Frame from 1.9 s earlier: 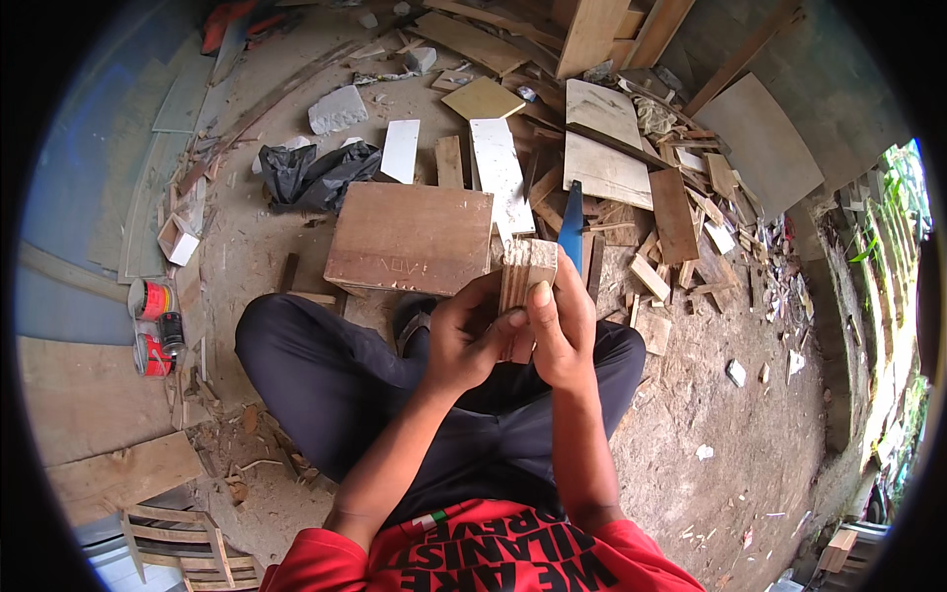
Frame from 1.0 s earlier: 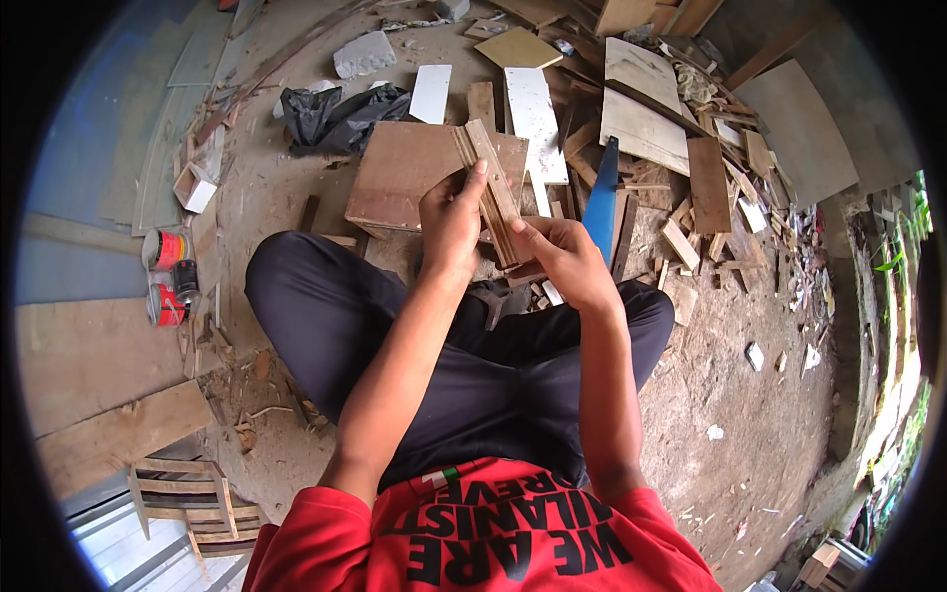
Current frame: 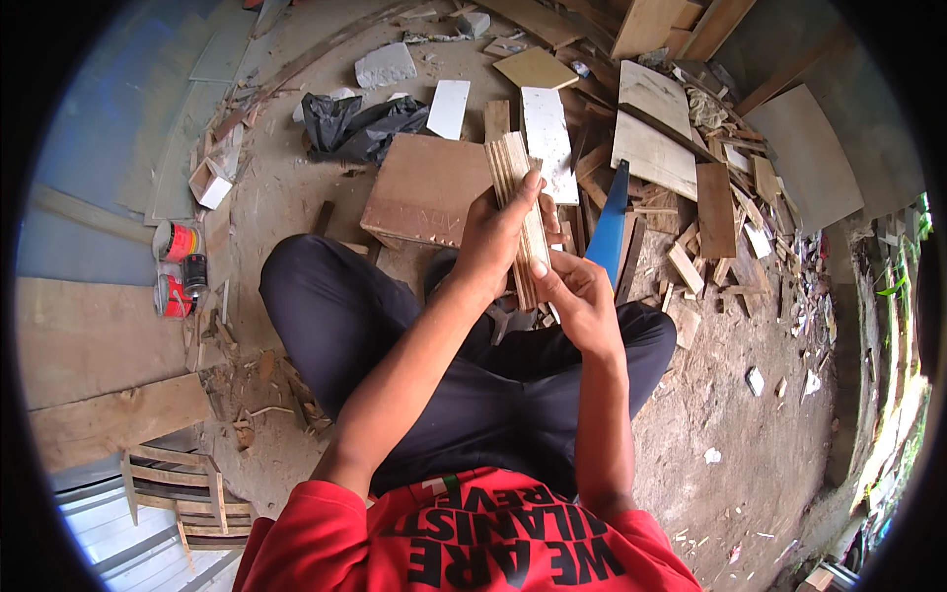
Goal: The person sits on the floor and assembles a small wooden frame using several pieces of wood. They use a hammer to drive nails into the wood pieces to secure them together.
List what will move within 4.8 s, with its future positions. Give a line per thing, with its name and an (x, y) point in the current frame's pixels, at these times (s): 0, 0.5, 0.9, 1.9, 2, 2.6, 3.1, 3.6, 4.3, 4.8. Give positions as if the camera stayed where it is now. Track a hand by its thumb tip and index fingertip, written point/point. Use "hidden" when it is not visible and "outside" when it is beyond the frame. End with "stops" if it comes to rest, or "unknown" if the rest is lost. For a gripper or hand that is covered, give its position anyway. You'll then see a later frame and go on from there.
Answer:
white-faced plywood strip: (524, 215) (521, 228) (537, 225) (506, 245) (511, 243) (509, 235) (505, 239) (504, 241) (530, 239) (532, 237)
brown plywood strip: (509, 219) (507, 232) (518, 218) (490, 223) (497, 225) (497, 242) (492, 245) (493, 246) (512, 234) (510, 233)
left hand: (534, 173)/(545, 186) (518, 170)/(533, 194) (555, 209)/(550, 208) (534, 216)/(516, 225) (535, 213)/(516, 222) (488, 178)/(511, 186) (496, 185)/(508, 197) (500, 188)/(510, 200) (525, 228)/(517, 198) (535, 237)/(524, 204)
right hand: (536, 266)/(518, 260) (531, 252)/(515, 273) (514, 302)/(519, 265) (504, 298)/(513, 275) (509, 295)/(515, 280) (507, 276)/(506, 274) (505, 267)/(500, 272) (507, 266)/(501, 269) (512, 308)/(512, 266) (512, 308)/(523, 264)

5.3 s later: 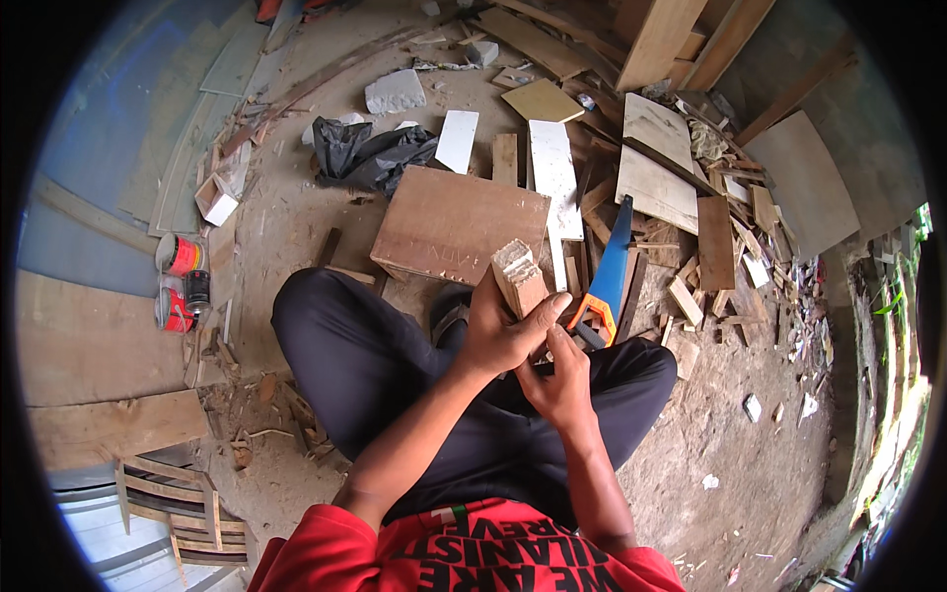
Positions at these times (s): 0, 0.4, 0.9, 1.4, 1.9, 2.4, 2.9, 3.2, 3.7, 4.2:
white-faced plywood strip: (530, 293) (523, 302) (517, 301) (511, 301) (537, 304) (522, 303) (516, 305) (519, 306) (532, 305) (541, 325)
brown plywood strip: (518, 297) (516, 306) (509, 308) (501, 310) (523, 305) (508, 307) (505, 310) (509, 313) (515, 303) (524, 321)
left hand: (558, 296)/(540, 279) (555, 303)/(539, 280) (548, 307)/(527, 278) (536, 307)/(519, 277) (560, 317)/(546, 294) (530, 258)/(533, 271) (522, 255)/(527, 265) (529, 254)/(529, 267) (563, 290)/(556, 286) (564, 345)/(557, 331)
right hand: (517, 351)/(538, 313) (516, 355)/(542, 322) (530, 358)/(550, 316) (533, 360)/(544, 314) (513, 354)/(519, 317) (497, 355)/(501, 367) (521, 319)/(498, 353) (521, 318)/(496, 352) (512, 360)/(517, 360) (505, 377)/(517, 349)

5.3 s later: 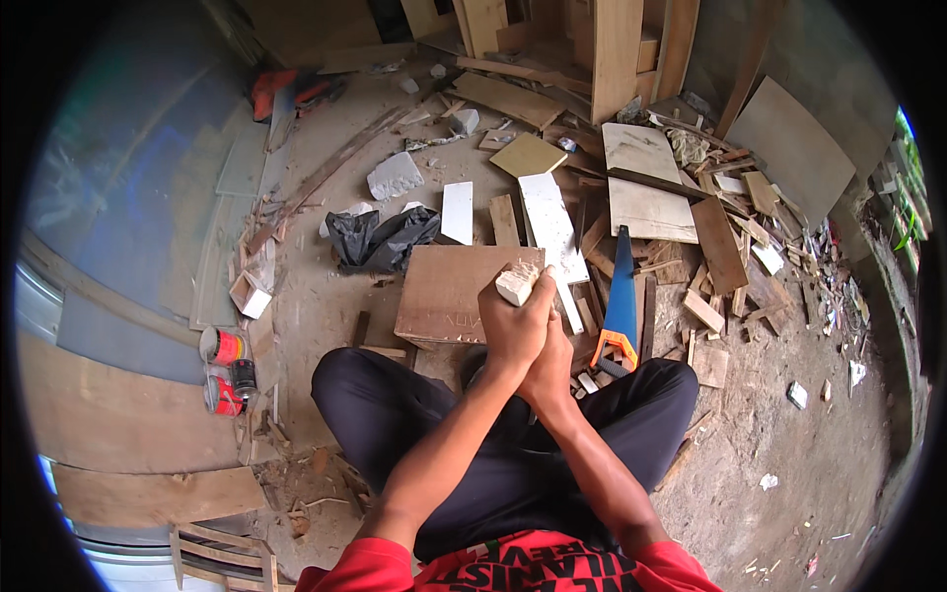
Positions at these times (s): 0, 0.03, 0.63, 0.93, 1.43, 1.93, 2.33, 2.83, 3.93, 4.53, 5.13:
white-faced plywood strip: (521, 289) (525, 289) (550, 314) (576, 322) (504, 311) (469, 325) (482, 335) (500, 330) (539, 348) (526, 329) (495, 282)
brown plywood strip: (507, 289) (512, 290) (533, 306) (557, 319) (497, 320) (460, 337) (475, 347) (495, 344) (527, 345) (528, 338) (516, 287)
left hand: (545, 271)/(541, 292) (550, 272)/(546, 293) (577, 327)/(559, 316) (594, 324)/(571, 309) (479, 252)/(475, 261) (434, 277)/(429, 294) (432, 293)/(433, 308) (485, 298)/(471, 298) (557, 341)/(546, 338) (552, 316)/(532, 310) (527, 293)/(531, 267)
right hand: (502, 340)/(533, 312) (502, 337)/(534, 309) (512, 381)/(506, 327) (506, 375)/(513, 326) (573, 303)/(542, 306) (490, 347)/(495, 326) (517, 358)/(515, 332) (535, 375)/(547, 339) (560, 405)/(549, 373) (524, 367)/(536, 359) (599, 328)/(609, 334)

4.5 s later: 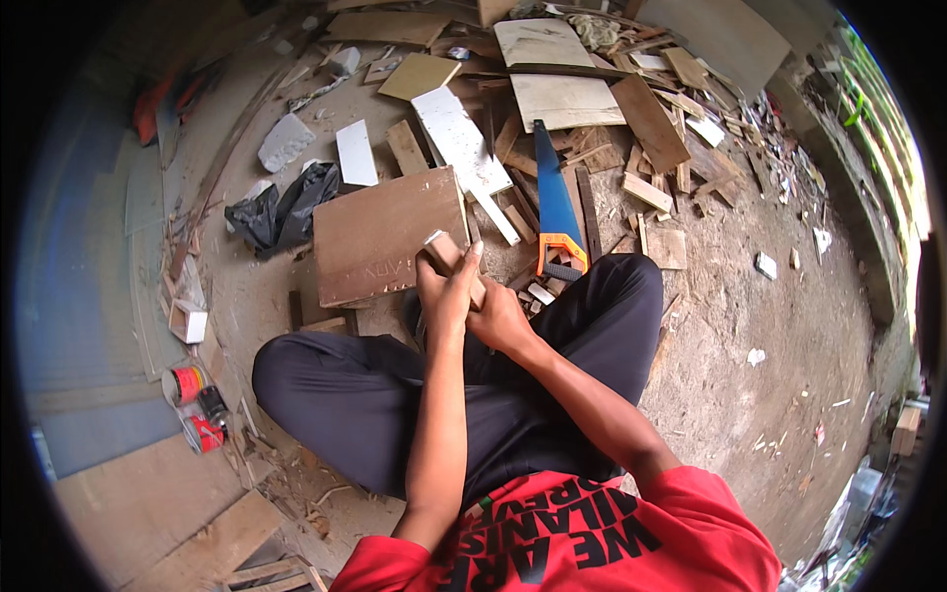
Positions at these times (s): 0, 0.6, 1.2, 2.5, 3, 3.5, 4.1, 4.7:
white-faced plywood strip: (453, 266) (407, 223) (397, 227) (418, 217) (414, 222) (408, 219) (419, 228) (439, 218)
brown plywood strip: (459, 274) (438, 218) (423, 225) (549, 194) (566, 197) stops
claw hammer with wooden handle: (519, 281) (519, 281) (519, 281) (519, 281) (512, 291) (532, 263) (525, 244) (451, 245)
left hand: (475, 245)/(453, 244) (445, 224)/(443, 196) (405, 252)/(393, 189) (425, 235)/(404, 200) (431, 225)/(413, 209) (426, 223)/(401, 210) (442, 209)/(431, 228) (453, 210)/(449, 217)
right hand: (463, 307)/(474, 294) (536, 239)/(550, 242) (471, 233)/(470, 199) (558, 215)/(568, 217) (518, 280)/(531, 291) (523, 253)/(521, 260) (532, 262)/(533, 283) (500, 280)/(512, 274)

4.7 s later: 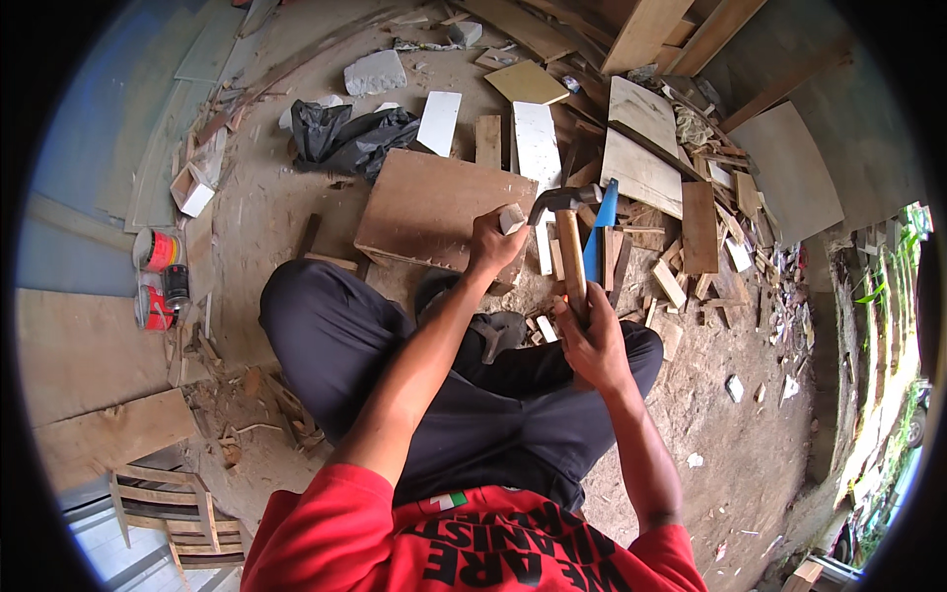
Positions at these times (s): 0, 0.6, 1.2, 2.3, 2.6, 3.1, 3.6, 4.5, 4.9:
white-faced plywood strip: (511, 222) (468, 217) (499, 222) (516, 238) (519, 240) (519, 239) (530, 243) (528, 240) (523, 236)
claw hammer with wooden handle: (571, 259) (566, 309) (574, 280) (562, 256) (563, 252) (646, 188) (577, 259) (574, 259) (586, 220)
left hand: (527, 222)/(519, 226) (432, 177)/(433, 198) (518, 214)/(511, 225) (531, 232)/(527, 233) (535, 236)/(528, 236) (532, 232)/(524, 238) (542, 241)/(535, 238) stops
right hand: (558, 303)/(566, 303) (567, 328)/(546, 339) (567, 319)/(563, 315) (578, 301)/(592, 298) (577, 291)/(591, 282) (625, 242)/(631, 257) (592, 306)/(606, 306) (587, 294)/(598, 293) (593, 264)/(610, 280)

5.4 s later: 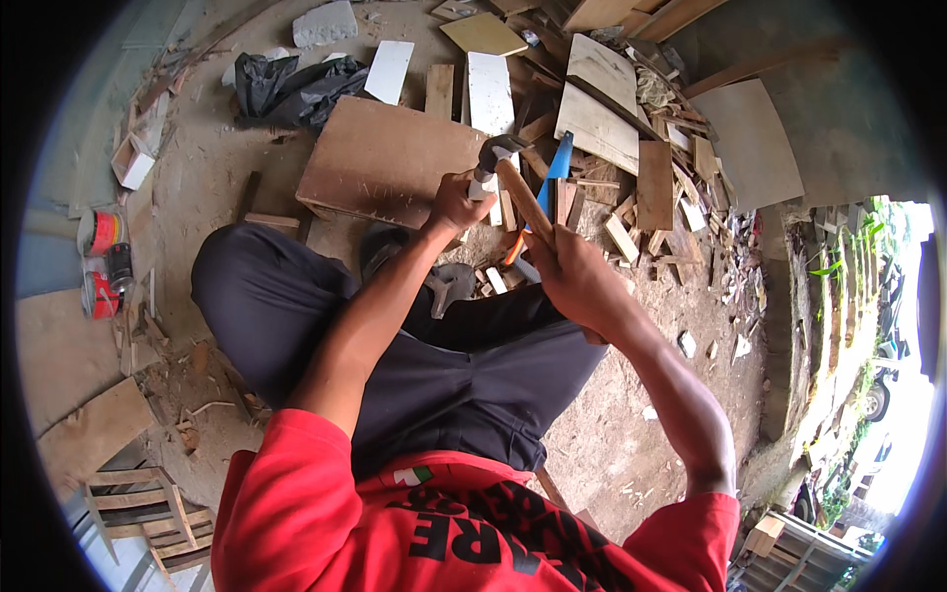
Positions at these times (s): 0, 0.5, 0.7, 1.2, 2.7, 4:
white-faced plywood strip: (481, 188) (478, 178) (472, 177) (462, 159) (569, 190) (564, 231)
claw hammer with wooden handle: (524, 200) (593, 179) (559, 182) (526, 230) (510, 260) (510, 260)
left hand: (493, 191)/(484, 189) (490, 185)/(485, 180) (486, 182)/(480, 181) (471, 126)/(469, 141) (481, 156)/(479, 140) (470, 152)/(468, 142)
right hand: (539, 238)/(552, 249) (551, 235)/(564, 245) (562, 220)/(568, 245) (517, 246)/(535, 247) (561, 175)/(562, 182) (555, 230)/(562, 238)

